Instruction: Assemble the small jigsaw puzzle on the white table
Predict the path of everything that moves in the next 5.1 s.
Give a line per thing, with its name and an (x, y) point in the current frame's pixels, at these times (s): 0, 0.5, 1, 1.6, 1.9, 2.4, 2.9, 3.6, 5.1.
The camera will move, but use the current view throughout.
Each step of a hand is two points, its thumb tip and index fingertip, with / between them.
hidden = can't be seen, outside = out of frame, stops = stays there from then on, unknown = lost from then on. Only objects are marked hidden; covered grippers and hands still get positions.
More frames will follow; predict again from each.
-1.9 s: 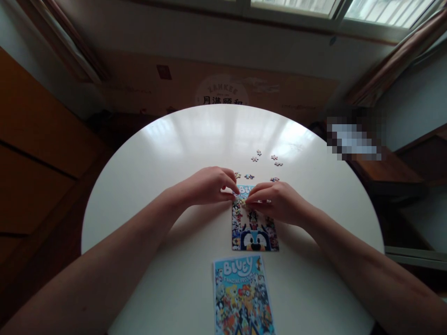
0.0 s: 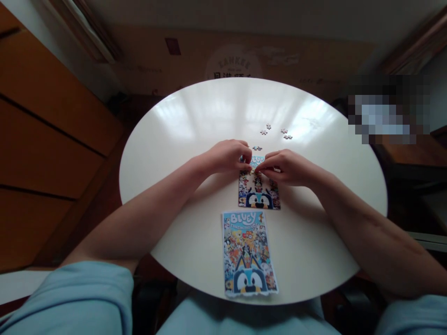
small multicolored jigsaw piece: (244, 144) (244, 144) (244, 144) (244, 144) (247, 147) (246, 147) (265, 159) (260, 168) hidden
left hand: (249, 169)/(247, 167) (247, 167)/(245, 166) (246, 170)/(232, 168) (241, 146)/(244, 147) (242, 146)/(245, 147) (244, 145)/(243, 146) (261, 162)/(261, 161) (255, 168)/(257, 171) (257, 170)/(259, 176)
right hand: (265, 174)/(255, 176) (263, 173)/(253, 175) (259, 173)/(252, 177) (262, 167)/(255, 169) (268, 154)/(261, 155) (270, 149)/(263, 150) (267, 164)/(264, 165) (267, 173)/(261, 177) (291, 137)/(286, 133)

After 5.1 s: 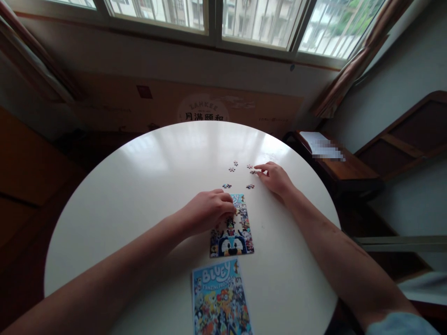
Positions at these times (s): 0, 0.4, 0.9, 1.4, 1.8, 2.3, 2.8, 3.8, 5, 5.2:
small multicolored jigsaw piece: (254, 172) (252, 173) (254, 174) (230, 209) (229, 204) (228, 198) (227, 201) (225, 205) (216, 217) (218, 219)
left hand: (230, 213)/(233, 219) (229, 212)/(234, 213) (219, 190)/(224, 190) (232, 205)/(231, 204) (231, 206)/(231, 207) (229, 202)/(227, 204) (227, 204)/(227, 206) (227, 205)/(229, 205) (212, 216)/(203, 211) (212, 216)/(203, 211)
right hand: (259, 173)/(254, 170) (255, 173)/(253, 170) (255, 175)/(255, 173) (235, 208)/(232, 194) (234, 203)/(234, 196) (235, 204)/(233, 204) (236, 208)/(233, 209) (231, 209)/(227, 208) (226, 222)/(222, 224) (227, 223)/(221, 225)

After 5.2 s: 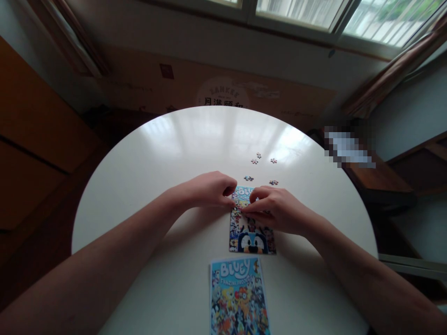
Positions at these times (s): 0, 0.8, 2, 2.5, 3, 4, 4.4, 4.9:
small multicolored jigsaw piece: (258, 155) (258, 155) (258, 155) (258, 155) (258, 155) (259, 152) (266, 153) (268, 202)
left hand: (232, 205)/(224, 198) (232, 205)/(222, 198) (220, 151)/(216, 175) (213, 158)/(208, 175) (216, 152)/(212, 174) (220, 151)/(216, 172) (230, 157)/(219, 175) (265, 204)/(261, 209)
right hand: (248, 215)/(241, 216) (256, 213)/(251, 216) (317, 159)/(296, 180) (289, 149)/(280, 151) (267, 152)/(260, 149) (260, 158)/(261, 155) (264, 154)/(266, 152) (266, 210)/(271, 203)

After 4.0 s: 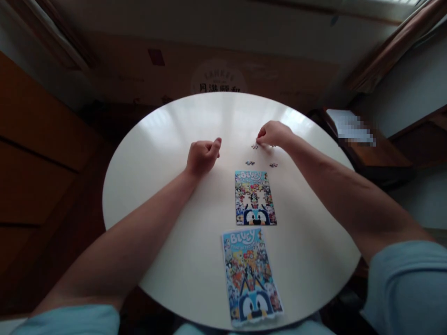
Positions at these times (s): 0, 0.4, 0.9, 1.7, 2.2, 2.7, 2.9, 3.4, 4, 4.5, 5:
small multicolored jigsaw piece: (258, 140) (263, 140) (266, 183) (253, 187) (252, 180) (254, 171) (253, 175) (253, 182) (254, 189) (257, 194) (257, 193)
left hand: (220, 142)/(218, 162) (230, 147)/(222, 165) (264, 186)/(261, 191) (250, 187)/(249, 191) (250, 182)/(249, 185) (255, 171)/(247, 181) (249, 167)/(254, 169) (250, 183)/(252, 185) (247, 186)/(255, 192) (244, 186)/(256, 196) (243, 187)/(257, 196)
right hand: (259, 146)/(260, 143) (262, 142)/(264, 140) (265, 191)/(270, 185) (274, 196)/(272, 196) (274, 198)/(274, 197) (275, 198)/(273, 198) (274, 197)/(273, 197) (274, 197)/(273, 194) (273, 196)/(272, 196) (265, 197)/(259, 199) (266, 198)/(259, 197)

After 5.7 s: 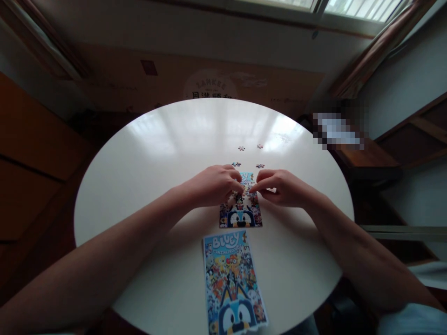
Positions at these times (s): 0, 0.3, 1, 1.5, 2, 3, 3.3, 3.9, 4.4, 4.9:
small multicolored jigsaw piece: (242, 148) (242, 148) (242, 148) (242, 148) (242, 148) (240, 146) (243, 147) (250, 187) stops
left hand: (232, 189)/(244, 195) (231, 189)/(245, 197) (227, 181)/(241, 190) (205, 159)/(213, 161) (207, 156)/(214, 162) (205, 154)/(214, 161) (212, 156)/(220, 164) (248, 195)/(246, 194) (244, 188)/(244, 191) (243, 188)/(243, 192)
right hand: (262, 190)/(250, 195) (261, 192)/(250, 196) (263, 184)/(254, 188) (301, 147)/(289, 175) (300, 149)/(305, 175) (242, 148)/(240, 148) (245, 149)/(245, 147) (252, 191)/(251, 183) (251, 190)/(250, 187) (253, 193)/(250, 191)

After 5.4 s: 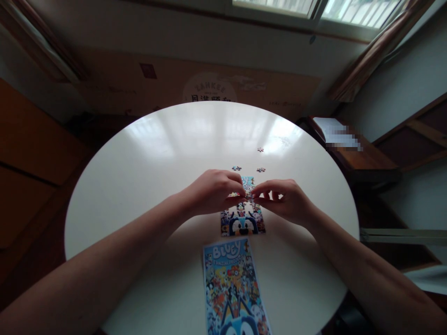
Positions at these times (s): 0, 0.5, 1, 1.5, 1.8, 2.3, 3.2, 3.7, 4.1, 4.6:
left hand: (246, 198)/(246, 201) (246, 200)/(249, 201) (239, 196)/(242, 197) (236, 200)/(240, 203) (236, 200)/(239, 203) (236, 200)/(240, 202) (236, 199)/(239, 203) (236, 201)/(241, 201) (237, 201)/(248, 208) (231, 198)/(249, 204)
right hand: (255, 201)/(252, 198) (253, 208)/(251, 205) (254, 209)/(254, 207) (251, 208)/(249, 209) (251, 206)/(247, 207) (252, 207)/(246, 207) (252, 207)/(246, 208) (262, 193)/(256, 198) (255, 205)/(252, 210) (266, 184)/(262, 191)

